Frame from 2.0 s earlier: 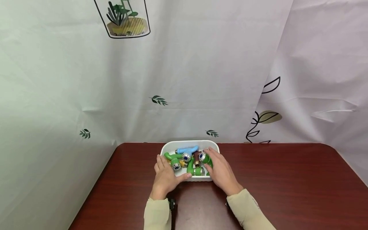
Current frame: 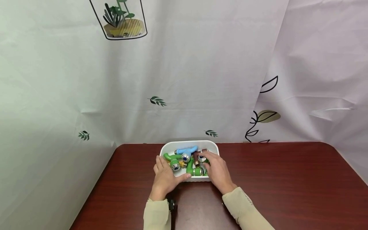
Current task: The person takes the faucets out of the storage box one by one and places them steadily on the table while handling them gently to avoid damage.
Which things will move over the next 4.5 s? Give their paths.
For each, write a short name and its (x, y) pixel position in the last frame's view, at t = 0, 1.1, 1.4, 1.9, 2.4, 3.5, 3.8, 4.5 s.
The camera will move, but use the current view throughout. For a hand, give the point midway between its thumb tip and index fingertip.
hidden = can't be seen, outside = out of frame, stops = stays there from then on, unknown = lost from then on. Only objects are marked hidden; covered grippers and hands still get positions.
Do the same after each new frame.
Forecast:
green faucet with chrome knob: (204, 162) (206, 160) (209, 157) (214, 151) (225, 152) (232, 156) (232, 157) (232, 161)
right hand: (198, 161) (204, 154) (209, 151) (219, 150) (230, 151) (237, 155) (237, 156) (236, 159)

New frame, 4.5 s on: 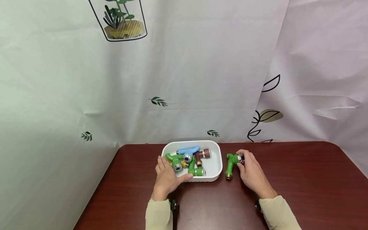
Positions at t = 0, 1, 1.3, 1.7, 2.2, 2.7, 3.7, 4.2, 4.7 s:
right hand: (238, 159) (241, 163) (242, 165) (245, 165) (245, 165) (246, 163) (234, 157) (225, 158) (216, 159)

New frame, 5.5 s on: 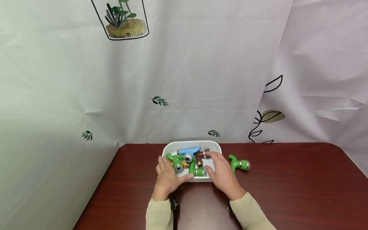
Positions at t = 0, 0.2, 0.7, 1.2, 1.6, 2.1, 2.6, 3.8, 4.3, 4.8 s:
right hand: (204, 162) (201, 161) (196, 162) (195, 164) (195, 164) (195, 167) (195, 167) (196, 165) (198, 164) (200, 163)

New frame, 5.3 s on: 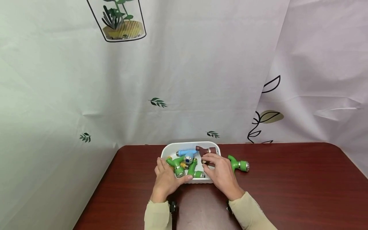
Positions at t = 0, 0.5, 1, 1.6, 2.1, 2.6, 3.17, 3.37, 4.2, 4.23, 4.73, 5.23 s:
brown faucet with chrome knob: (205, 151) (209, 151) (215, 151) (227, 151) (241, 151) (245, 155) (251, 156) (252, 157) (255, 159) (255, 159) (256, 161) (256, 163)
right hand: (200, 164) (204, 164) (210, 165) (225, 166) (237, 167) (241, 171) (248, 173) (249, 174) (252, 176) (252, 176) (254, 176) (255, 178)

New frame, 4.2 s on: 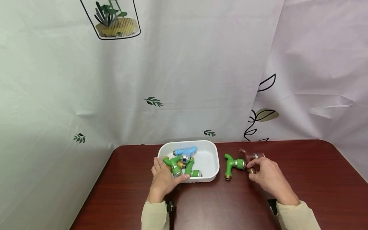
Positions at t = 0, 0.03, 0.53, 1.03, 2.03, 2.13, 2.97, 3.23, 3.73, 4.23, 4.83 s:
right hand: (249, 174) (249, 174) (250, 175) (251, 176) (252, 176) (252, 177) (251, 178) (251, 178) (251, 175) (251, 169) (244, 165)

